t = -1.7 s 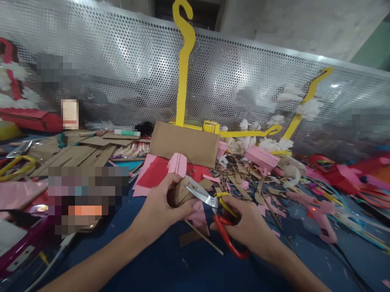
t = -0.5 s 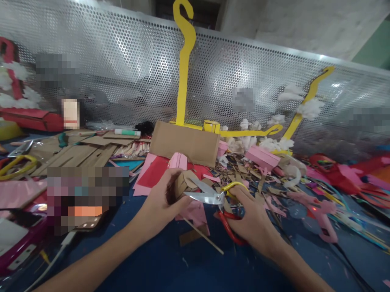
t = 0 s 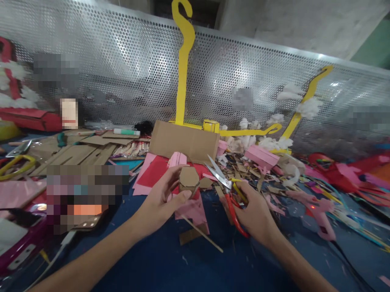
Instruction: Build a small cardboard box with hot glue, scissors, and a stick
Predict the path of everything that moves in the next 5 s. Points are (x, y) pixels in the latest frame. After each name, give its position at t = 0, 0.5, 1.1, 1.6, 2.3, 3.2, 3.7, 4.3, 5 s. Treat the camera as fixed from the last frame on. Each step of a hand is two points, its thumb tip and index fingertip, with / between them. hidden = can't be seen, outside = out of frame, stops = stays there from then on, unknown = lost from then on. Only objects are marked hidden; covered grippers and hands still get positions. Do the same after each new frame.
hexagonal brown cardboard box: (189, 181) (189, 181) (185, 189) (178, 199) (178, 190) (173, 190) (186, 193) (193, 196) (193, 197)
scissors with red and yellow handles: (229, 187) (219, 192) (221, 188) stops
left hand: (190, 190)/(190, 168) (191, 192)/(191, 171) (193, 195)/(191, 176) (178, 175)/(186, 179) (176, 176)/(184, 177) (177, 175)/(189, 175) (193, 194)/(190, 183) (206, 215)/(193, 185) (204, 211)/(193, 187)
right hand: (222, 196)/(230, 193) (222, 202)/(223, 194) (226, 199)/(226, 188) (226, 198)/(228, 188) (226, 195)/(224, 195) (224, 200)/(220, 198) (218, 218)/(212, 213) (214, 211)/(219, 230) (216, 211)/(220, 227)

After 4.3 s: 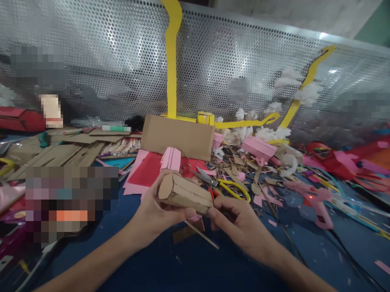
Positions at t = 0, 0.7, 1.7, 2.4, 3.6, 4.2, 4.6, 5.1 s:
hexagonal brown cardboard box: (185, 194) (185, 195) (182, 196) (186, 177) (168, 172) (169, 176) (169, 178) (174, 180)
scissors with red and yellow handles: (215, 183) (215, 183) (215, 183) (216, 185) (241, 174) (219, 189) (219, 191) (221, 192)
left hand: (198, 214)/(184, 182) (195, 210)/(184, 184) (182, 182)/(189, 182) (185, 189)/(181, 174) (177, 182)/(177, 172) (183, 190)/(177, 175) (184, 194)/(180, 177) (186, 196)/(180, 179)
right hand: (208, 209)/(214, 228) (210, 209)/(215, 224) (214, 200)/(210, 197) (226, 192)/(227, 188) (231, 185)/(240, 178) (225, 202)/(226, 183) (222, 204)/(228, 190) (222, 198)/(236, 197)

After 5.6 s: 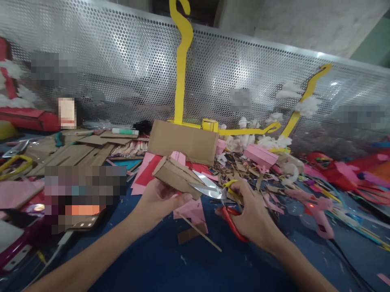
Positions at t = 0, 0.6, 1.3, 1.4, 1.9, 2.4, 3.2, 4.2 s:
hexagonal brown cardboard box: (177, 178) (180, 181) (178, 180) (178, 182) (182, 186) (182, 188) (183, 188) (186, 196)
scissors with red and yellow handles: (222, 195) (221, 197) (225, 192) (222, 195) (222, 200) (222, 201) (223, 200) (219, 202)
left hand: (192, 195)/(189, 178) (194, 200)/(191, 186) (194, 198)/(191, 185) (195, 201)/(193, 185) (198, 207)/(194, 192) (197, 209)/(194, 192) (197, 209)/(191, 193) (204, 220)/(202, 199)
right hand: (219, 205)/(230, 193) (220, 205)/(230, 199) (218, 202)/(228, 192) (219, 203)/(226, 193) (221, 207)/(230, 208) (218, 208)/(232, 209) (219, 205)/(235, 212) (226, 208)/(228, 207)

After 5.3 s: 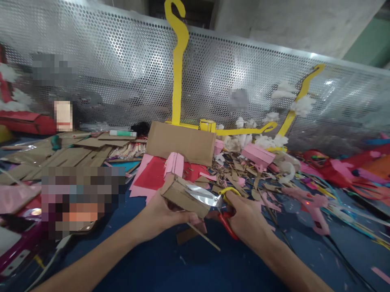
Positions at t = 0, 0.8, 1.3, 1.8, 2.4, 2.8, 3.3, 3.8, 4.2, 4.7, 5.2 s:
hexagonal brown cardboard box: (185, 196) (184, 196) (184, 195) (183, 196) (183, 197) (183, 197) (182, 199) (180, 188) (181, 187) (182, 190) (185, 189)
scissors with red and yellow handles: (218, 202) (214, 199) (214, 202) (213, 203) (214, 203) (214, 202) (215, 204) (227, 190) (229, 183) (226, 184) (225, 190)
left hand: (201, 220)/(200, 200) (199, 219)/(197, 197) (196, 219)/(195, 193) (194, 220)/(191, 193) (193, 220)/(192, 193) (191, 220)/(191, 192) (192, 222)/(192, 192) (185, 202)/(186, 184) (183, 198)/(188, 181) (185, 192)/(190, 182) (190, 195)/(190, 178)
right hand: (224, 206)/(227, 209) (220, 211)/(221, 206) (226, 217)/(226, 213) (226, 219)/(227, 214) (226, 218)/(233, 217) (226, 218)/(235, 217) (221, 219)/(235, 219) (218, 203)/(228, 198) (235, 188)/(223, 198) (224, 195)/(218, 198) (221, 199)/(216, 199)

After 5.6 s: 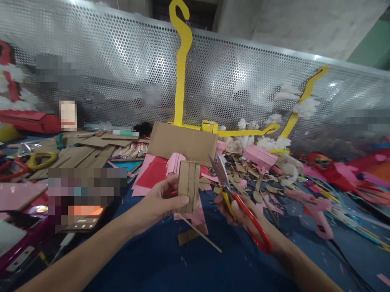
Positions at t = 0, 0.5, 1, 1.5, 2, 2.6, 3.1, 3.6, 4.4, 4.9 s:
hexagonal brown cardboard box: (188, 187) (183, 187) (179, 174) (180, 177) (183, 186) (186, 185) (180, 185) (182, 185) (182, 189) (183, 192)
scissors with red and yellow handles: (227, 187) (224, 201) (233, 186) (226, 188) (226, 192) (224, 195) (222, 202) (217, 199) (216, 202) (216, 202)
left hand: (191, 198)/(193, 180) (174, 190)/(189, 188) (173, 178)/(184, 175) (176, 177)/(185, 173) (185, 191)/(185, 171) (193, 200)/(195, 179) (186, 197)/(186, 179) (190, 200)/(191, 175) (189, 203)/(193, 181) (192, 205)/(191, 183)
right hand: (230, 201)/(218, 205) (237, 211)/(211, 225) (244, 189)/(220, 205) (231, 201)/(219, 205) (226, 207)/(217, 206) (223, 213)/(215, 204) (217, 220)/(215, 195) (218, 214)/(223, 205) (214, 218)/(226, 213) (217, 217)/(230, 215)

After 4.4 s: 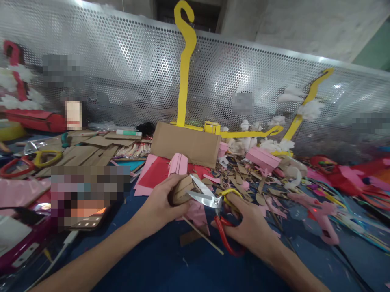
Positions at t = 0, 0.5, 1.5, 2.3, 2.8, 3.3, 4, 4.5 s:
scissors with red and yellow handles: (218, 203) (218, 203) (224, 196) (218, 202) (219, 202) (224, 194) (219, 202) (218, 201)
left hand: (191, 204)/(194, 182) (193, 206)/(193, 184) (186, 198)/(190, 174) (183, 202)/(189, 174) (182, 203)/(189, 175) (190, 196)/(191, 174) (193, 201)/(187, 180) (188, 201)/(184, 181)
right hand: (215, 219)/(228, 215) (219, 219)/(232, 216) (219, 210)/(229, 204) (223, 215)/(235, 216) (224, 214)/(236, 219) (222, 205)/(231, 205) (220, 217)/(223, 203) (219, 216)/(234, 215)

